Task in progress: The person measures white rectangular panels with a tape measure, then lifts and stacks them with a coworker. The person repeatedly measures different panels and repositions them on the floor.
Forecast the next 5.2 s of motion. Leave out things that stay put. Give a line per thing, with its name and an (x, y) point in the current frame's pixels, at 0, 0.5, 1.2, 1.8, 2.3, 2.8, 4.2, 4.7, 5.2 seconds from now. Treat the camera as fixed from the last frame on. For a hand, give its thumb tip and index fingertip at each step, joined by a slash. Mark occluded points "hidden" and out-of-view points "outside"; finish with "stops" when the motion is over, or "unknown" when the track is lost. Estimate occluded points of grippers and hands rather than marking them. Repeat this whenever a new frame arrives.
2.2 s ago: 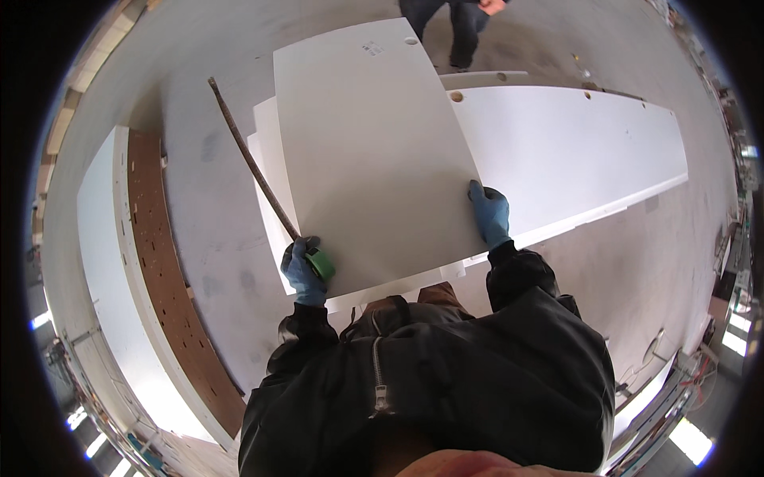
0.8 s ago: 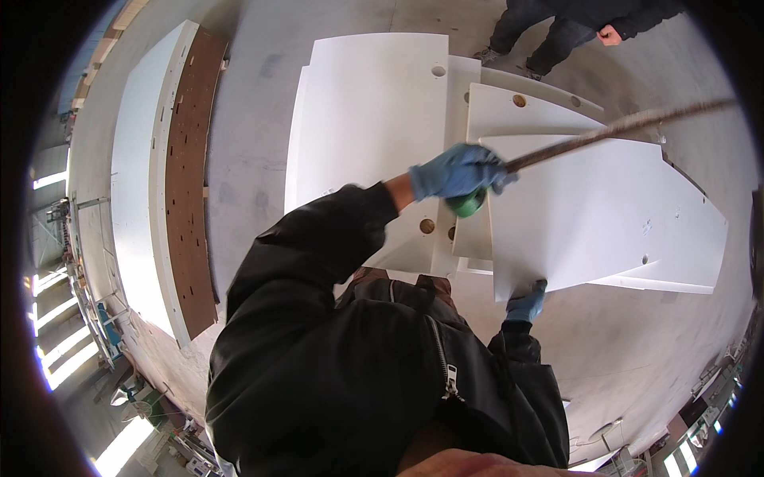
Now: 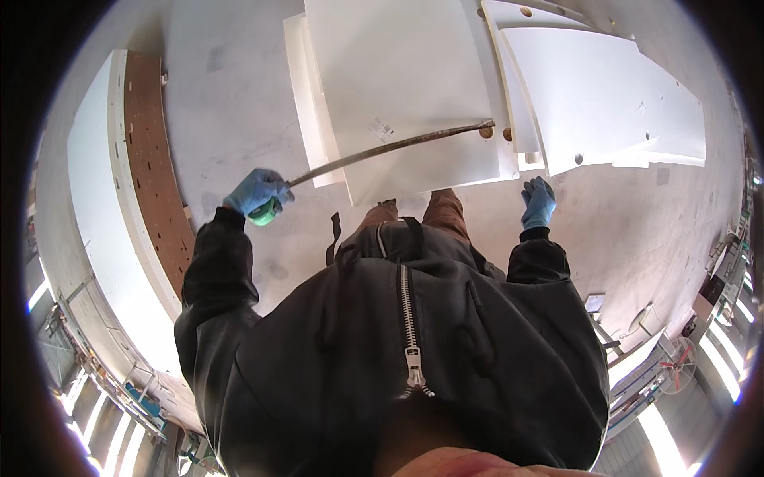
green tape measure: (265, 211) (272, 185) (277, 190) (307, 257) (314, 268) (255, 243) (375, 247) (503, 318) (541, 324)
left hand: (284, 185)/(285, 192) (288, 165)/(287, 169) (292, 169)/(291, 175) (303, 231)/(310, 232) (304, 243)/(312, 244) (255, 219)/(261, 221) (399, 232)/(397, 239) (515, 317)/(512, 320) (547, 331)/(542, 329)
right hand: (538, 179)/(536, 177) (505, 192)/(502, 189) (489, 188)/(487, 186) (480, 175)/(480, 188) (466, 175)/(488, 148) (442, 184)/(476, 176) (436, 259)/(454, 252) (481, 325)/(479, 323) (482, 325)/(476, 321)

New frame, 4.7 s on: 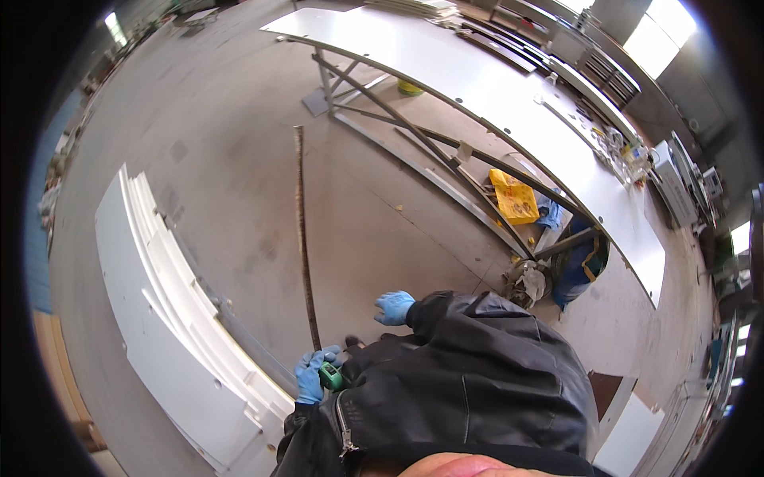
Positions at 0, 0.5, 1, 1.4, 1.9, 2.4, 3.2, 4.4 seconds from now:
green tape measure: (331, 376) (308, 310) (342, 373) (335, 416) (349, 375) (408, 325) (505, 203) (532, 184)
left hand: (323, 357)/(326, 360) (310, 285)/(314, 290) (324, 356)/(331, 353) (317, 400)/(322, 393) (341, 355)/(347, 353) (407, 298)/(413, 303) (508, 187)/(511, 192) (533, 170)/(532, 172)
right hand: (378, 317)/(382, 309) (381, 304)/(387, 300) (397, 316)/(401, 307) (363, 342)/(367, 335) (412, 332)/(418, 329) (451, 304)/(454, 305) (552, 181)/(556, 176) (562, 175)/(564, 172)

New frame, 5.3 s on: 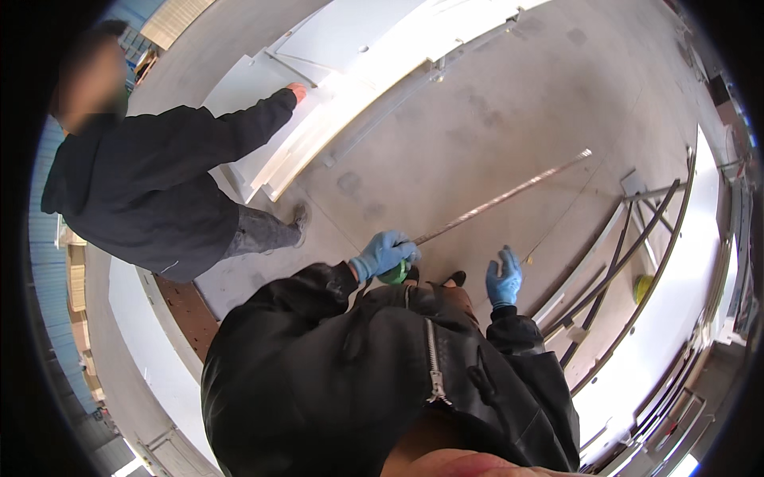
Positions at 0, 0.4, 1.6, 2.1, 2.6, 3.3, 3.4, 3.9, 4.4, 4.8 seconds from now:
green tape measure: (395, 271) (380, 233) (355, 110) (335, 119) (318, 142) (302, 194) (301, 198) (294, 205) (253, 222) (239, 195)
plain white panel with two holes: hidden hidden hidden hidden (297, 86) (297, 86) (297, 86) (297, 86) (267, 136) (275, 138)
left hand: (412, 247)/(413, 256) (387, 205)/(391, 212) (341, 98)/(351, 99) (319, 110)/(328, 109) (311, 127)/(320, 128) (294, 182)/(303, 180) (293, 185)/(301, 184) (285, 190)/(293, 187) (239, 212)/(242, 211) (231, 183)/(236, 185)
right hand: (497, 264)/(502, 255) (457, 197)/(459, 191) (377, 83)/(382, 91) (365, 105)/(379, 111) (389, 42)/(388, 46) (336, 111)/(346, 124) (336, 111)/(345, 123) (333, 112)/(337, 123) (331, 146)/(336, 157) (322, 125)/(329, 138)

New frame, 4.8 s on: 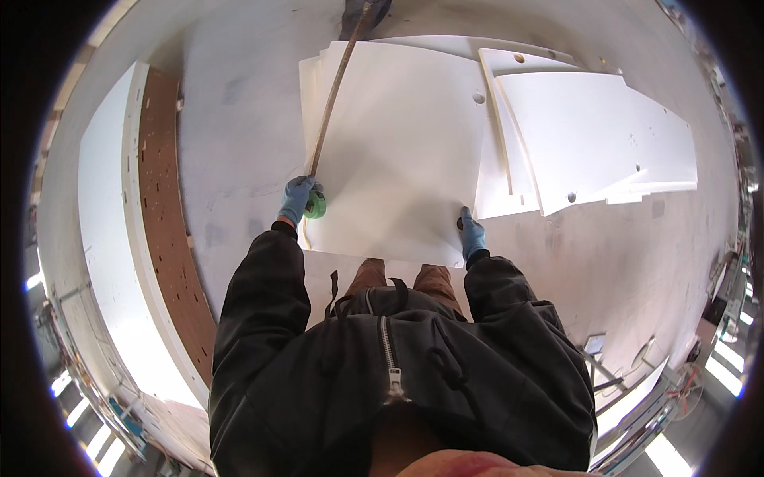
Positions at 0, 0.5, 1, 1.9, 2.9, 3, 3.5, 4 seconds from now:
green tape measure: (314, 204) (265, 230) (225, 312) (286, 226) (311, 192) (314, 190) (317, 176) (495, 253)
plain white panel with two holes: (394, 153) (343, 161) (254, 212) (360, 159) (412, 145) stops
left hand: (311, 178)/(315, 185) (250, 212)/(258, 213) (209, 300)/(217, 297) (269, 212)/(281, 211) (307, 175)/(316, 177) (311, 172)/(319, 175) (308, 151)/(313, 157) (508, 231)/(508, 237)
right hand: (463, 208)/(457, 222) (429, 214)/(428, 228) (340, 223)/(351, 231) (451, 196)/(450, 210) (466, 229)/(475, 226) (464, 246)/(472, 244) (438, 283)/(441, 275) (503, 315)/(503, 306)

